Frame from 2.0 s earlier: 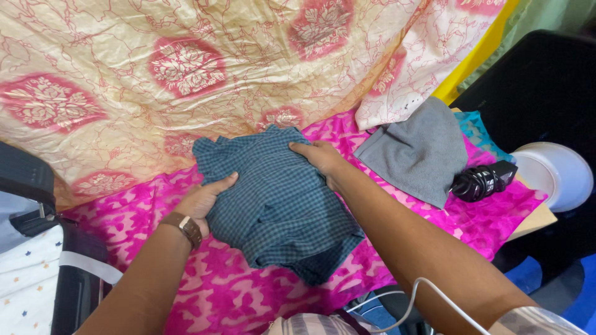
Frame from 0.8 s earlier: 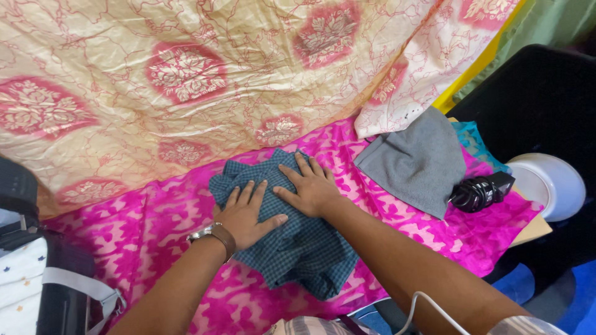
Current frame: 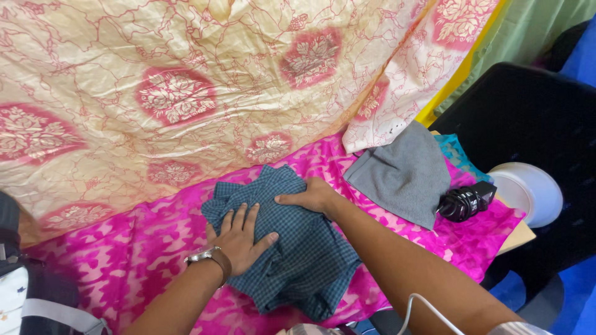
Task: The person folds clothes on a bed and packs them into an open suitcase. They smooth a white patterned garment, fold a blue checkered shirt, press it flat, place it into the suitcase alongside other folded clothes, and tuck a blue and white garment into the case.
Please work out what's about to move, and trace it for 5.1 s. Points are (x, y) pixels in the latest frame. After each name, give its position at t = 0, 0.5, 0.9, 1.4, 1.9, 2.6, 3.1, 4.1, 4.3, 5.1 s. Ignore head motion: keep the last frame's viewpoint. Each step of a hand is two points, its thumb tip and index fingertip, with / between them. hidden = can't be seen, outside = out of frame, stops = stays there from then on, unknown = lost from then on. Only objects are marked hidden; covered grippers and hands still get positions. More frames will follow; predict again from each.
blue checkered shirt: (284, 240) (276, 245) (248, 238) (195, 223) (60, 223) outside outside (241, 199) (232, 199) (97, 270)
left hand: (275, 237)/(253, 205) (256, 235)/(212, 161) (223, 237)/(222, 207) (167, 231)/(165, 197) outside outside outside (210, 211)/(226, 196) (201, 213)/(222, 196) (21, 288)/(72, 266)
right hand: (281, 202)/(293, 193) (275, 211)/(263, 197) (234, 218)/(226, 201) (187, 189)/(213, 113) (148, 220)/(162, 174) (14, 297)/(27, 282) (48, 258)/(27, 273) (369, 169)/(315, 174) (352, 163)/(298, 168) (166, 183)/(118, 205)

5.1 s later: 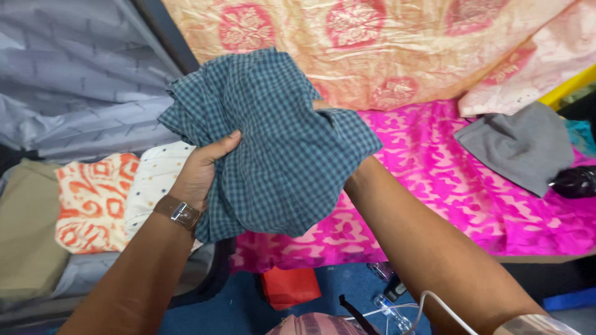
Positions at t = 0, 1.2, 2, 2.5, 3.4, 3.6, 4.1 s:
blue checkered shirt: (265, 144) (2, 249) (21, 247) (22, 256) (40, 263) (13, 268) (4, 266)
left hand: (233, 134)/(252, 135) outside/(24, 242) (7, 284)/outside (38, 288)/outside (57, 267)/(36, 223) (79, 247)/(72, 211) (111, 256)/(79, 223)
right hand: (324, 93)/(282, 103) (110, 174)/(119, 182) (62, 282)/(12, 287) (68, 295)/(41, 233) (111, 296)/(68, 234) (110, 290)/(70, 237) (147, 240)/(142, 196)

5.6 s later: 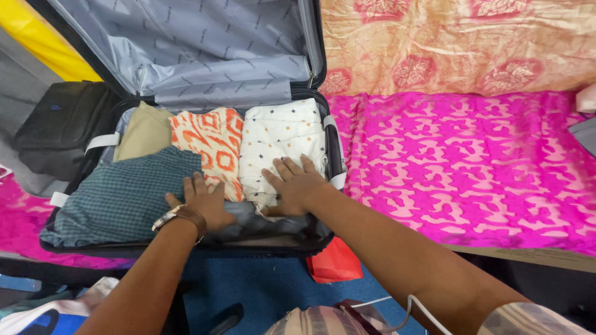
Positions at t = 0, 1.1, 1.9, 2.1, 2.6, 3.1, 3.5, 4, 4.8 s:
blue and white striped jersey: (47, 319) (47, 319) outside outside outside (105, 226) (401, 178) (459, 149) (425, 109)
left hand: (233, 221)/(216, 184) (219, 210)/(204, 176) (46, 325)/(13, 292) outside/(41, 334) outside/(23, 234) outside/(61, 14) (355, 105)/(366, 86) (413, 91)/(426, 34) (363, 41)/(357, 45)
right hand: (264, 214)/(267, 171) (219, 212)/(207, 162) (115, 239)/(111, 190) (110, 243)/(104, 193) (106, 255)/(102, 210) (217, 193)/(203, 189) (411, 123)/(372, 119) (588, 104)/(527, 85) (565, 79)/(536, 84)

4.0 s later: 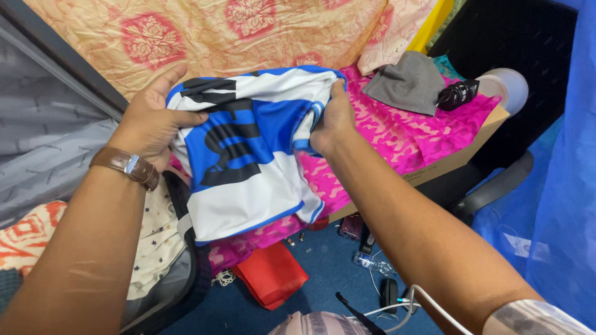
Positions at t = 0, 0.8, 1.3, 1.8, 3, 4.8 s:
blue and white striped jersey: (250, 149) (231, 127) (237, 69) (279, 153) (284, 140) (275, 34)
left hand: (204, 116)/(190, 67) (156, 86)/(157, 91) (112, 39)/(108, 24) (242, 182)/(235, 180) (198, 118)/(191, 110) (75, 5)/(76, 1)
right hand: (336, 76)/(298, 76) (325, 63)/(313, 71) outside (328, 118)/(334, 116) (263, 116)/(253, 124) outside

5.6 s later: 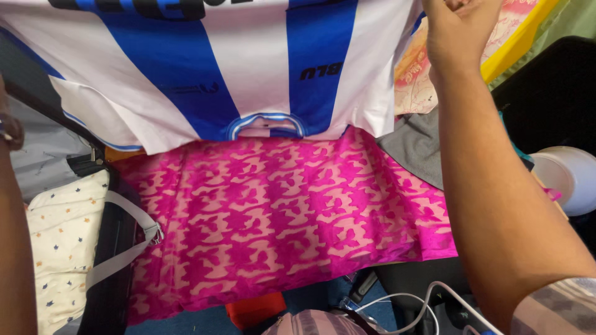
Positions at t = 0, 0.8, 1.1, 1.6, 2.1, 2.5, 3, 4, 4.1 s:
blue and white striped jersey: (247, 65) (275, 175) (282, 206) (272, 193) (239, 101) (246, 145) (260, 187) (267, 190) (254, 191)
left hand: (2, 5)/outside (126, 105)/(127, 105) (257, 121)/(255, 123) (244, 133)/(246, 107) (135, 59)/(119, 38) (180, 137)/(185, 129) (200, 171)/(198, 162) (271, 252)/(271, 219) (268, 251)/(267, 218)
right hand: outside (375, 71)/(387, 73) (276, 118)/(280, 114) (290, 161)/(266, 117) (302, 56)/(295, 52) (297, 118)/(289, 123) (311, 145)/(314, 148) (294, 169)/(295, 160) (263, 175)/(266, 160)

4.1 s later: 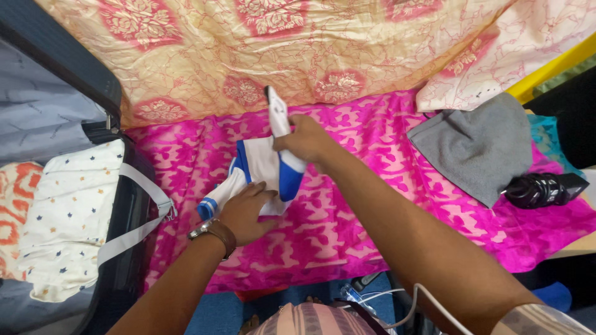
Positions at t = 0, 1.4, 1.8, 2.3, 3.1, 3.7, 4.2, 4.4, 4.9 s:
blue and white striped jersey: (263, 163) (273, 135) (183, 126) (157, 216) (175, 246) (184, 251) (169, 249) (154, 254) (153, 250)
left hand: (271, 225)/(273, 192) (237, 177)/(249, 165) (141, 143)/(149, 140) (95, 210)/(108, 194) (127, 226)/(128, 217) (160, 239)/(159, 233) (150, 243)/(136, 217) (135, 275)/(113, 209) (138, 283)/(126, 213)
right hand: (273, 147)/(278, 131) (284, 124)/(272, 124) (198, 123)/(178, 107) (167, 192)/(146, 186) (182, 237)/(172, 233) (192, 237)/(196, 228) (173, 236)/(175, 227) (161, 272)/(163, 263) (181, 267)/(169, 251)

